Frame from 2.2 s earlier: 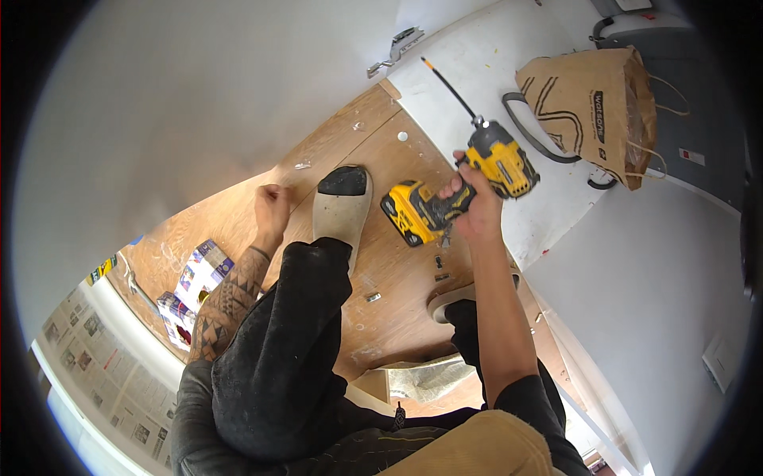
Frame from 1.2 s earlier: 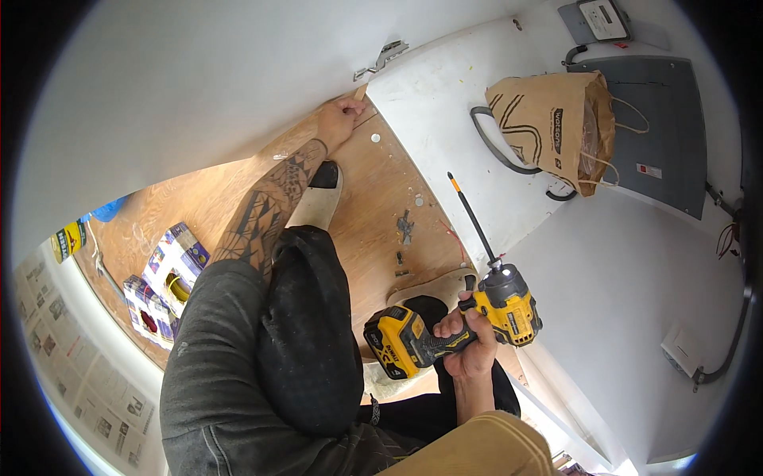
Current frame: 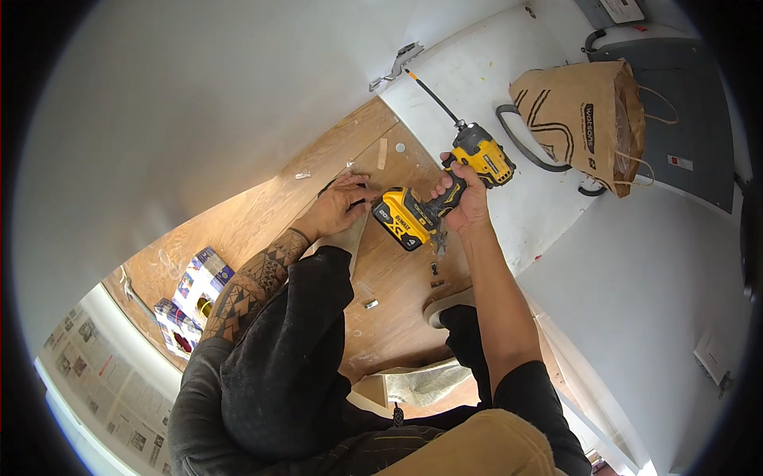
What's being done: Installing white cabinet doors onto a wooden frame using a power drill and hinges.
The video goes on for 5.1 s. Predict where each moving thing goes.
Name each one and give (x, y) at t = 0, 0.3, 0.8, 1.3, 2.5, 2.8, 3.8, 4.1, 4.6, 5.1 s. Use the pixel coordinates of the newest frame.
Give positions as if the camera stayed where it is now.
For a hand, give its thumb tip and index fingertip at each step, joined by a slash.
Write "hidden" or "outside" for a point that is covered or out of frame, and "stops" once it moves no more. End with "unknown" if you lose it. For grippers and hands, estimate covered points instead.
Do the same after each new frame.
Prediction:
yellow and black cordless drill: (460, 176) (459, 173) (456, 170) (456, 169) (567, 273) (582, 315) (610, 273) (573, 335) (470, 418) (443, 410)
white cabinet door with hinges: (191, 119) (191, 119) (191, 119) (191, 119) (191, 119) (191, 119) (191, 119) (191, 119) (191, 119) (162, 22)
left hand: (363, 207)/(375, 194) (363, 208)/(374, 192) (360, 204)/(372, 190) (361, 205)/(371, 190) (377, 336)/(361, 310) (399, 333)/(392, 302) (404, 336)/(390, 306) (418, 333)/(405, 300) (385, 376)/(402, 348) unknown
right hand: (454, 163)/(445, 158) (452, 159)/(443, 153) (450, 156)/(442, 151) (449, 155)/(443, 151) (569, 275)/(575, 230) (568, 303)/(589, 259) (616, 250)/(613, 206) (566, 329)/(582, 287) (464, 419)/(484, 409) (440, 411)/(455, 404)

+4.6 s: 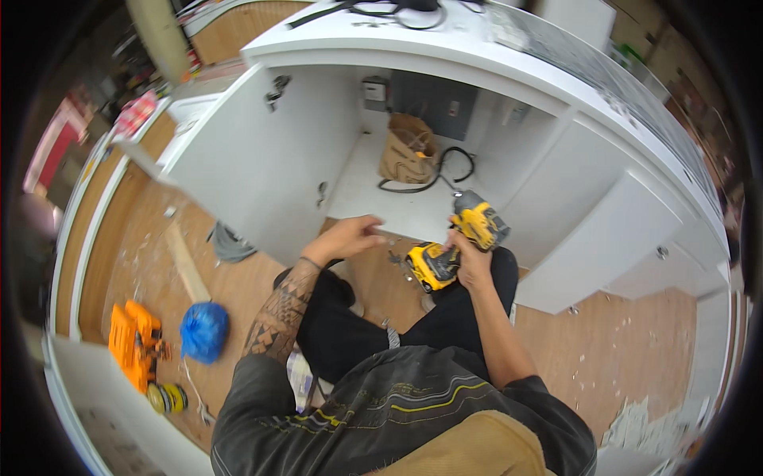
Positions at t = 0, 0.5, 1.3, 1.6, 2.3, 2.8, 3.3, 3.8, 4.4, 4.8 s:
yellow and black cordless drill: (463, 238) (461, 268) (452, 280) (450, 277) (449, 274) (449, 275) (443, 278) (399, 242) (365, 221) (363, 220)
white cabinet door with hinges: (244, 167) (245, 181) (326, 128) (330, 119) (332, 121) (327, 122) (291, 166) (240, 182) (216, 192) (217, 195)
left hand: (381, 240)/(380, 226) (206, 192)/(176, 199) (384, 155)/(367, 127) (399, 139)/(375, 111) (405, 115)/(364, 83) (394, 120)/(356, 86) (306, 191)/(279, 159) (227, 195)/(204, 196) (223, 213)/(207, 214) (224, 214)/(205, 215)
right hand: (450, 233)/(453, 220) (451, 262)/(452, 248) (440, 281)/(441, 269) (437, 280)/(437, 269) (436, 277)/(436, 268) (437, 277)/(438, 269) (432, 276)/(432, 266) (391, 235)/(388, 235) (359, 214)/(357, 217) (356, 214)/(355, 217)

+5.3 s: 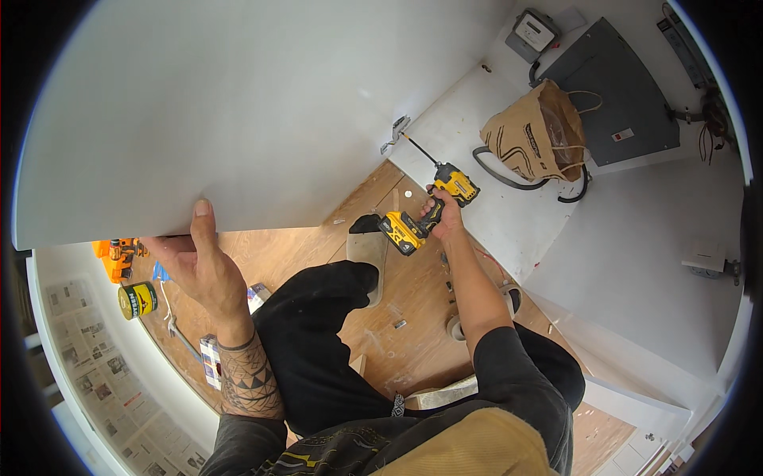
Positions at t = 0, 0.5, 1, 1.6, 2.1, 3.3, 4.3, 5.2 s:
yellow and black cordless drill: (438, 201) (439, 200) (443, 202) (448, 296) (479, 363) (339, 265) (320, 272) (320, 272)
white cabinet door with hinges: (209, 122) (209, 124) (207, 125) (316, 110) stops
white cabinet door with hinges: (638, 407) (638, 407) (638, 407) (638, 407) (638, 407) (587, 450) (578, 450) (580, 461)
small wooden shim: (396, 200) (396, 200) (396, 200) (396, 200) (396, 200) (396, 200) (381, 197) (508, 274)
right hand: (434, 189)/(429, 188) (435, 188)/(432, 190) (438, 188)/(432, 188) (436, 284)/(443, 276) (464, 354)/(488, 331) outside outside outside

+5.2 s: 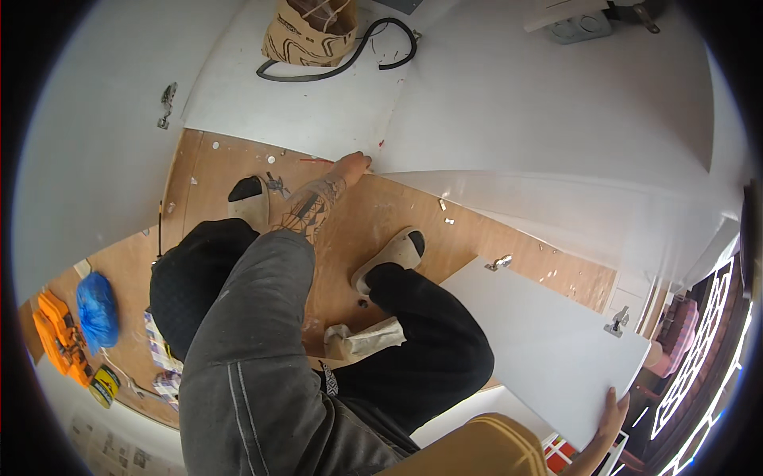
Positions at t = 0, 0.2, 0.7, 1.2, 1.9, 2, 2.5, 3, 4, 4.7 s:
white cabinet door with hinges: (554, 345) (557, 340) (559, 336) (560, 337) (551, 349) (548, 351) (558, 354) (562, 309) (530, 276) (511, 257)
left hand: (364, 169)/(365, 166) (362, 168)/(364, 164) (357, 169)/(362, 164) (361, 170)/(364, 167) (369, 184)/(361, 169) (373, 159)/(366, 143) (447, 292)/(467, 251) (513, 268)/(509, 216) (497, 146)/(479, 133) (502, 129)/(488, 131)
right hand: (614, 389)/(619, 381) (617, 387)/(622, 380) (619, 389)/(627, 381) (619, 389)/(626, 380) (595, 398)/(611, 386) (590, 407)/(605, 397) (592, 426)/(609, 413) (622, 450)/(653, 421) (638, 449)/(668, 393) (646, 398)/(651, 355)

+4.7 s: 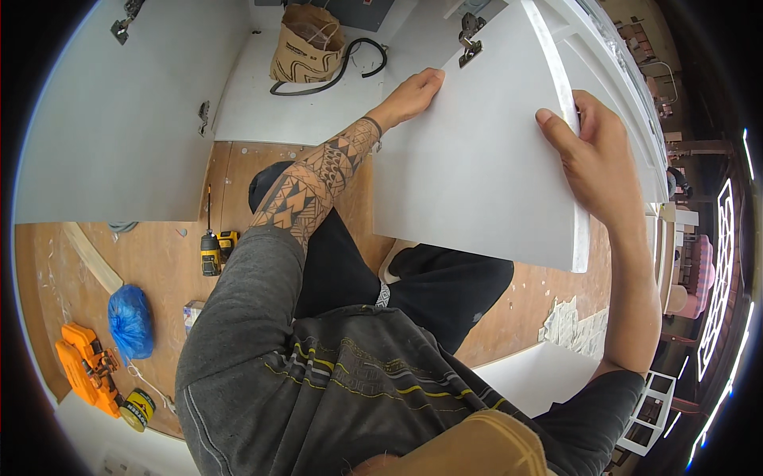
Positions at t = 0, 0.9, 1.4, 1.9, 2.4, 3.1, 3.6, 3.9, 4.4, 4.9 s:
white cabinet door with hinges: (483, 161) (477, 164) (475, 163) (476, 154) (470, 152) (468, 152) (461, 151) (478, 159) (489, 165) (479, 164)
right hand: (549, 111)/(559, 117) (542, 118)/(558, 133) (538, 112)/(554, 134) (529, 50)/(539, 55) (530, 45)/(541, 45) (522, 39)/(536, 44) (512, 31)/(528, 35) (541, 31)/(556, 28) (553, 34)/(559, 43) (544, 32)/(555, 40)

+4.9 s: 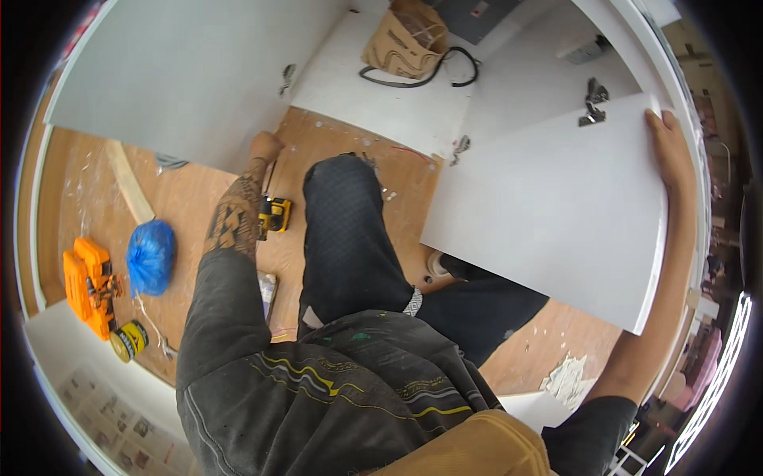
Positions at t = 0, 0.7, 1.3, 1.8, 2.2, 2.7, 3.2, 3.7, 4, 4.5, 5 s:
yellow and black cordless drill: (273, 214) (273, 214) (277, 200) (341, 73) (473, 21) (477, 14) (490, 4) (493, 6) (489, 17) stops
white cabinet door with hinges: (554, 214) (545, 208) (558, 215) (557, 198) (566, 203) (563, 204) (567, 200) (565, 201) stops
left hand: (284, 143)/(276, 144) (232, 226)/(231, 213) (289, 204)/(283, 197) (337, 73)/(337, 60) (464, 50)/(463, 48) (501, 41)/(500, 56) (504, 44)/(503, 51) (507, 45)/(505, 52) (514, 50)/(512, 55) stops
right hand: (650, 109)/(654, 117) (641, 106)/(641, 116) (646, 110)/(650, 118) (636, 106)/(640, 114) (642, 120)/(644, 128) (652, 130)/(653, 139) stops

